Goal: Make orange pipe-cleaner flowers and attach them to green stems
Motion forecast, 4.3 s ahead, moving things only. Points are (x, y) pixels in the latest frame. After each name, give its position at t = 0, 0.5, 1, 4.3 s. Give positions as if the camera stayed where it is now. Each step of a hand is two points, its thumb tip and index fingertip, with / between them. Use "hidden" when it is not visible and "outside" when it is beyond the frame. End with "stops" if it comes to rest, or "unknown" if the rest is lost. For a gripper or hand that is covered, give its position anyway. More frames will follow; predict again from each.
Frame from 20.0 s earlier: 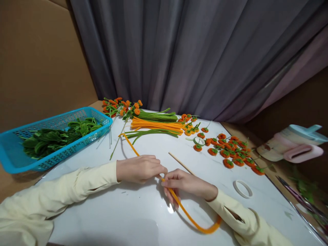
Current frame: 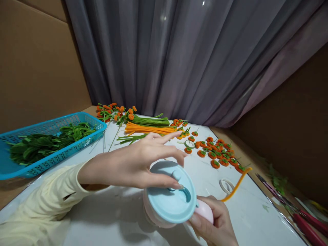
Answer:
pink tumbler with blue lid: (171, 196) (170, 202) (169, 202) (267, 148)
long orange pipe cleaner: (228, 197) (228, 197) (228, 197) (189, 198)
left hand: (179, 187)/(188, 169) (182, 186)/(189, 190) (181, 184)/(185, 186) (187, 214)/(182, 196)

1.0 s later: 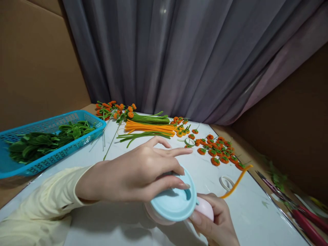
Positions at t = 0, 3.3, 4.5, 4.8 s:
pink tumbler with blue lid: (172, 200) (267, 146) stops
long orange pipe cleaner: (228, 195) (191, 195) (165, 183) (164, 183)
left hand: (184, 182)/(188, 185) (188, 210)/(183, 194) (157, 184)/(161, 184) (161, 181)/(160, 186)

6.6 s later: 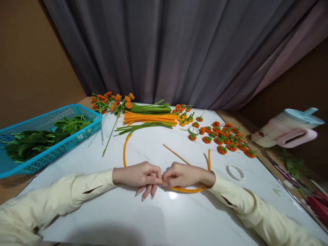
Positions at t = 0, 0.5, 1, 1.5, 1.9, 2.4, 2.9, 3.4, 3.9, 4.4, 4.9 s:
left hand: (167, 181)/(159, 185) (165, 184)/(158, 188) (165, 186)/(159, 189) (163, 186)/(160, 190) (163, 188)/(162, 195) (163, 189)/(161, 193) (161, 195)/(161, 195) (163, 192)/(158, 195) stops
right hand: (168, 184)/(171, 189) (168, 188)/(173, 190) (166, 187)/(175, 189) (166, 191)/(175, 190) (169, 194)/(176, 193) (171, 192)/(176, 193) (171, 191)/(174, 193) stops

